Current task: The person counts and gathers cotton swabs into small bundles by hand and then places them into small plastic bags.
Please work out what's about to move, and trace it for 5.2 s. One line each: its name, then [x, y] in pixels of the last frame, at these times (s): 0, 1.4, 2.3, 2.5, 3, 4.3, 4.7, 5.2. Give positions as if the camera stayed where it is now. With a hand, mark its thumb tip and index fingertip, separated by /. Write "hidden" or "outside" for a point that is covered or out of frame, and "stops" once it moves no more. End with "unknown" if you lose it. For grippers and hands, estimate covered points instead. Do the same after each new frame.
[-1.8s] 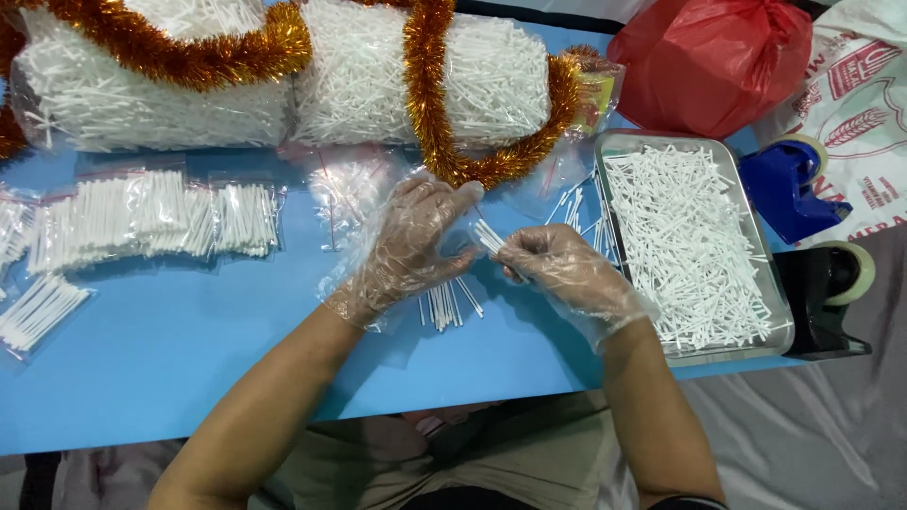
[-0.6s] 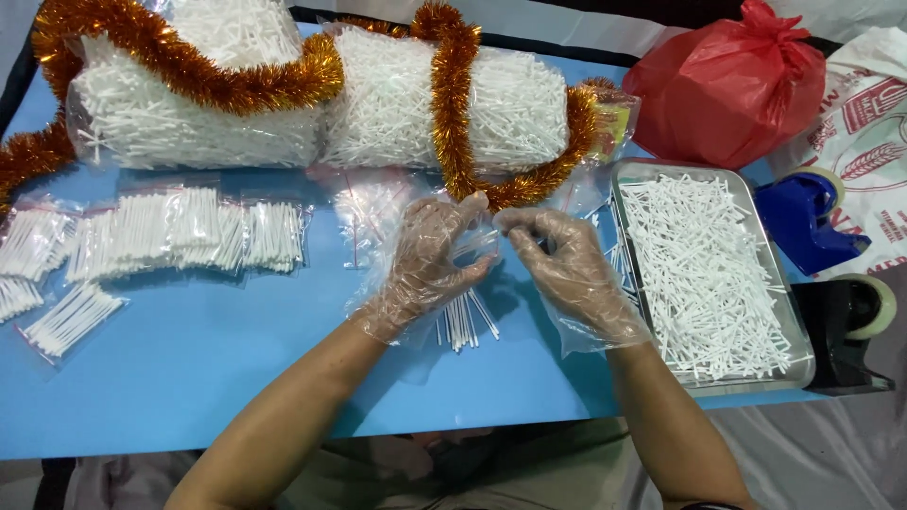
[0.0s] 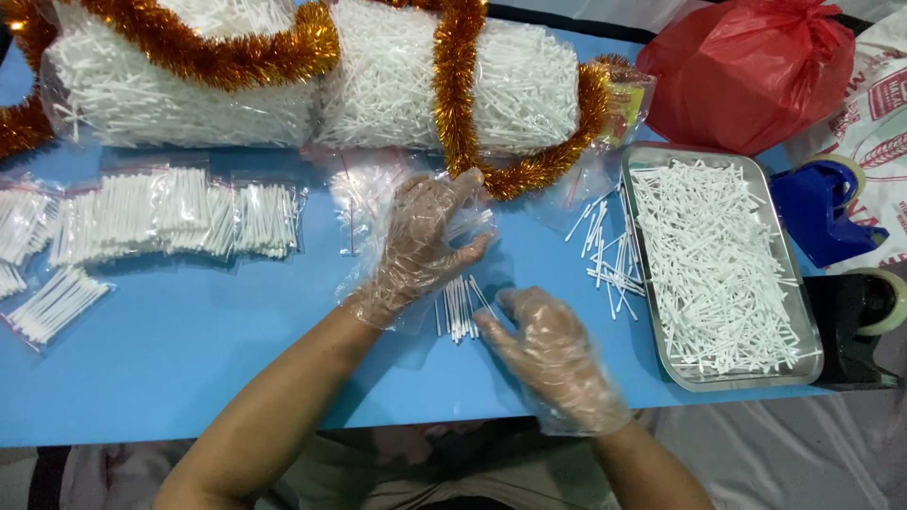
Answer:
small clear zip bag: [466, 222] [475, 231] [470, 227] [460, 215] [464, 218] [480, 236] [470, 231] [462, 218]
small bunch of cotton swabs: [471, 305] [539, 252] [488, 222] hidden hidden hidden hidden hidden
small bunch of cotton swabs: hidden hidden hidden [463, 308] [467, 297] [513, 236] [482, 217] hidden
left hand: [492, 230]/[482, 173] [493, 241]/[490, 181] [490, 232]/[482, 182] [483, 224]/[471, 181] [486, 229]/[471, 187] [499, 246]/[499, 191] [495, 239]/[480, 195] [489, 220]/[469, 183]
right hand: [477, 311]/[497, 299] [547, 268]/[542, 273] [506, 225]/[503, 221] [486, 288]/[514, 282] [471, 313]/[490, 317] [524, 237]/[526, 256] [521, 208]/[510, 199] [487, 277]/[504, 266]

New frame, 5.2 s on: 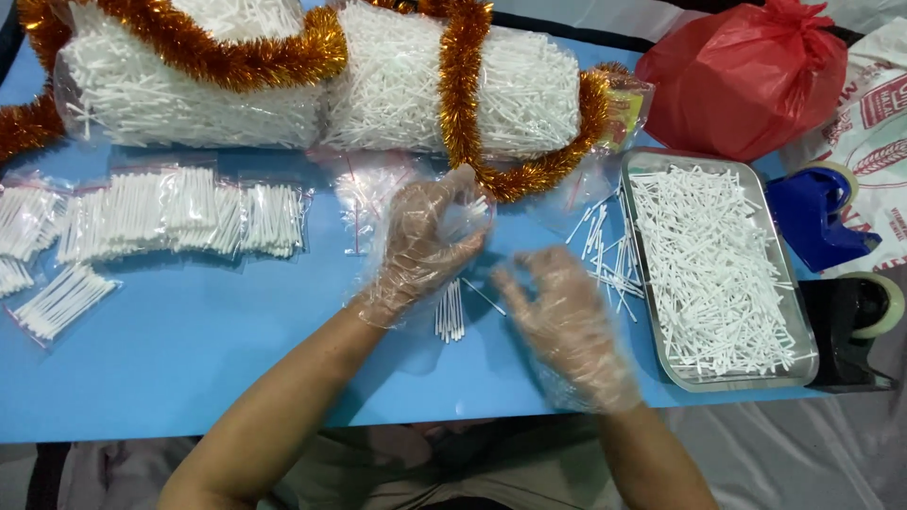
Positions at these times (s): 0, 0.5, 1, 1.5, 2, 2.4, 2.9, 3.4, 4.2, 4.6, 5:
small clear zip bag: [466, 218] [468, 217] [472, 224] [472, 229] [481, 232] [480, 237] [478, 231] [479, 234] [463, 210] [464, 212] [463, 219]
small bunch of cotton swabs: [458, 309] [471, 290] [475, 286] [484, 279] [533, 243] [500, 222] hidden hidden hidden hidden hidden
small bunch of cotton swabs: hidden hidden hidden [459, 322] [459, 322] [459, 322] [459, 322] [459, 322] [459, 322] [458, 301] [458, 300]
left hand: [493, 221]/[473, 184] [490, 224]/[477, 179] [479, 219]/[475, 167] [496, 242]/[486, 186] [502, 244]/[498, 189] [500, 242]/[501, 195] [492, 239]/[487, 178] [496, 242]/[488, 180] [483, 200]/[466, 161] [491, 228]/[468, 175] [488, 224]/[471, 181]
right hand: [491, 276]/[507, 266] [479, 309]/[489, 306] [497, 297]/[499, 305] [505, 291]/[507, 297] [545, 256]/[547, 269] [507, 224]/[506, 216] [495, 238]/[500, 212] [493, 244]/[500, 219] [448, 310]/[471, 303] [465, 312]/[474, 313] [481, 305]/[483, 310]

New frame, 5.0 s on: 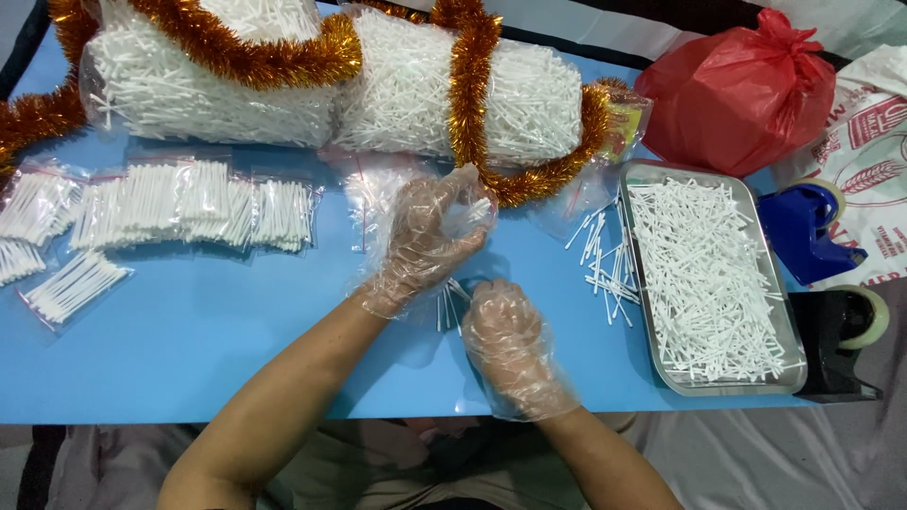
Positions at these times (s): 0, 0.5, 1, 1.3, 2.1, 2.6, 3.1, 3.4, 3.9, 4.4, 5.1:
small clear zip bag: [465, 217] [479, 231] [485, 234] [478, 226] [464, 207] [464, 215] [489, 238] [477, 223] [473, 222] [483, 228] [474, 209]
small bunch of cotton swabs: [459, 290] [537, 243] [507, 215] hidden hidden hidden hidden hidden hidden hidden hidden
small bunch of cotton swabs: [444, 310] [444, 310] [444, 310] [444, 310] [459, 283] [504, 263] [509, 232] hidden hidden hidden hidden
single cotton swab: hidden [481, 304] [481, 304] [481, 304] [481, 304] [481, 304] [481, 304] [481, 304] [483, 296] [536, 229] hidden
left hand: [489, 223]/[474, 181] [500, 238]/[494, 185] [503, 246]/[498, 193] [497, 230]/[489, 203] [488, 201]/[470, 168] [497, 215]/[484, 172] [508, 242]/[500, 185] [494, 225]/[493, 197] [500, 235]/[492, 182] [501, 230]/[487, 170] [497, 219]/[472, 155]
right hand: [479, 303]/[481, 308] [546, 260]/[541, 269] [510, 209]/[505, 201] [521, 208]/[513, 202] [479, 299]/[480, 305] [512, 273]/[506, 293] [519, 229]/[516, 233] [513, 211]/[515, 209] [506, 301]/[505, 305] [555, 237]/[551, 238] [498, 202]/[498, 200]

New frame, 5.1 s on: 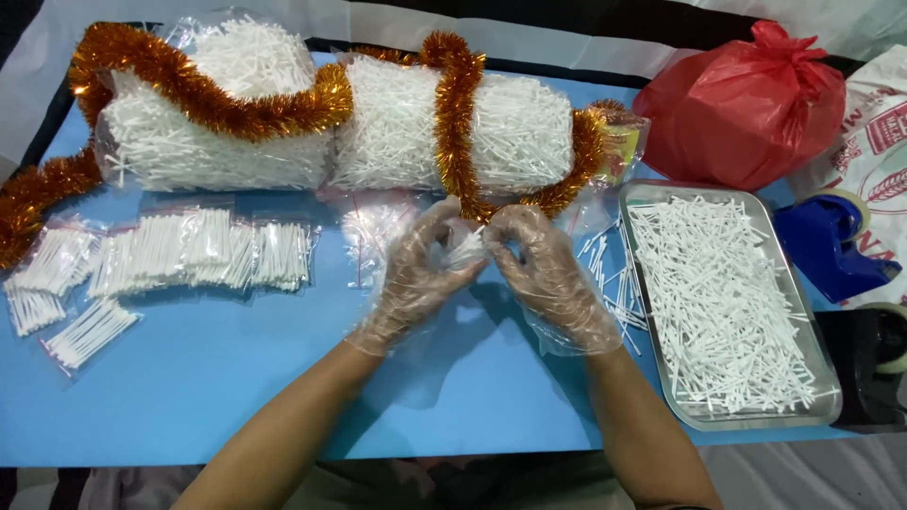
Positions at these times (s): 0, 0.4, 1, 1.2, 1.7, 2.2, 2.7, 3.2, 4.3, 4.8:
small clear zip bag: [462, 249] [486, 267] [485, 287] [486, 289] [486, 276] [499, 247] [489, 267] [492, 278] stops
left hand: [487, 258]/[458, 196] [487, 263]/[465, 284] [487, 269]/[476, 288] [486, 271]/[473, 290] [486, 261]/[478, 279] [497, 286]/[490, 254] [491, 272]/[491, 269] [489, 281]/[487, 284] [502, 277]/[501, 283] [496, 274]/[496, 279]
right hand: [486, 241]/[485, 240] [508, 244]/[501, 232] [499, 260]/[482, 241] [496, 264]/[480, 243] [510, 256]/[503, 236] [485, 253]/[490, 214] [503, 244]/[510, 206] [511, 267]/[495, 232] [517, 271]/[496, 244] [518, 267]/[503, 251]

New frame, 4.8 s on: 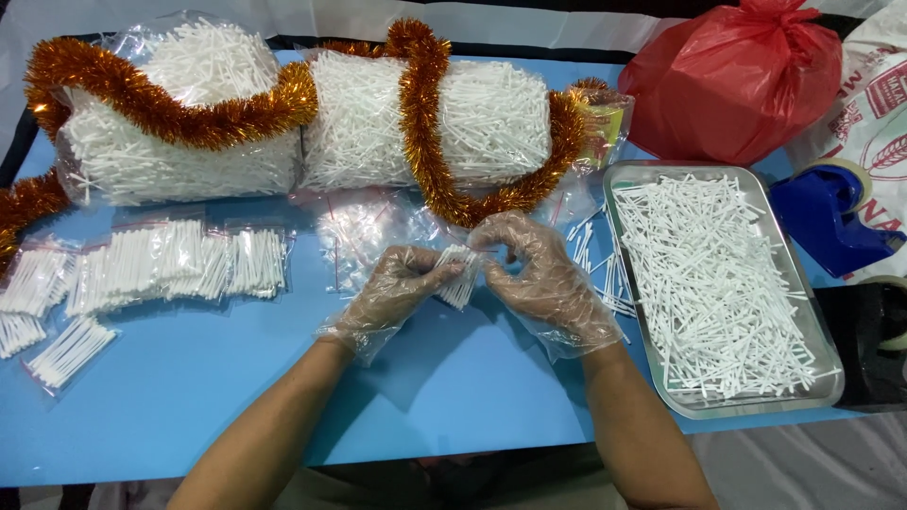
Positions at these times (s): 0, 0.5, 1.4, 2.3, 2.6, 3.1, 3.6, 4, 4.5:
small clear zip bag: [458, 275] [459, 284] [461, 285] [458, 263] [458, 266] [436, 268] [286, 293] [171, 276] [180, 276]
left hand: [466, 267]/[468, 273] [470, 272]/[468, 278] [480, 272]/[479, 278] [453, 260]/[455, 259] [457, 264]/[457, 262] [430, 264]/[432, 262] [292, 278]/[279, 260] [223, 255]/[205, 244] [410, 266]/[407, 247]
right hand: [485, 260]/[468, 244] [469, 267]/[452, 249] [464, 262]/[451, 252] [464, 254]/[473, 256] [461, 248]/[471, 257] [437, 263]/[453, 276] [306, 307]/[318, 276] [293, 325]/[283, 301] [525, 322]/[530, 305]

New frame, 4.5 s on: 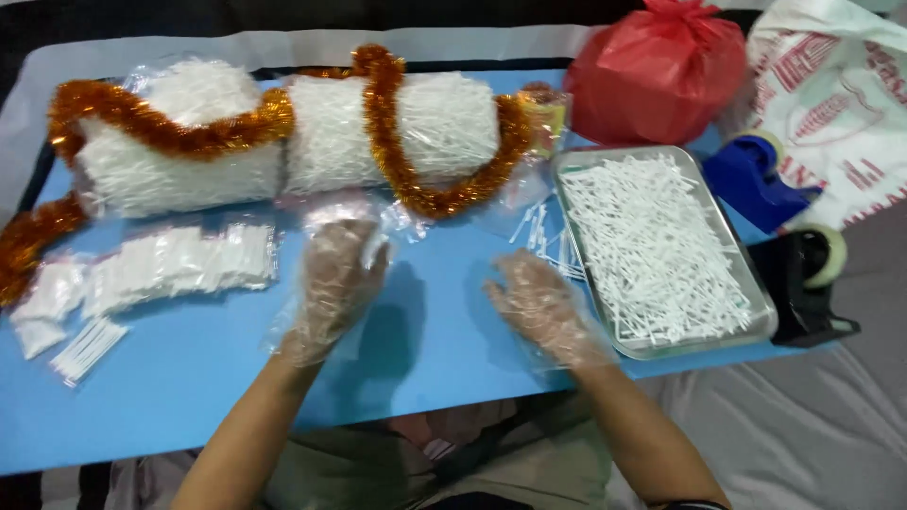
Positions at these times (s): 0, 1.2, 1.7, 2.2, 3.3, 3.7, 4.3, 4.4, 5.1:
large handful of cotton swabs: hidden hidden [663, 269] [668, 252] [722, 238] [728, 221] [573, 230] [562, 234] [541, 257]
left hand: [380, 245]/[374, 228] [584, 261]/[592, 231] [636, 298]/[664, 208] [633, 197]/[676, 200] [686, 213]/[723, 198] [707, 210]/[746, 176] [561, 266]/[554, 210] [549, 272]/[541, 218] [504, 321]/[474, 264]
right hand: [482, 285]/[487, 272] [661, 288]/[694, 276] [652, 311]/[709, 254] [665, 279]/[675, 241] [701, 266]/[751, 235] [706, 275]/[747, 244] [662, 251]/[679, 216] [629, 256]/[640, 224] [567, 298]/[582, 261]

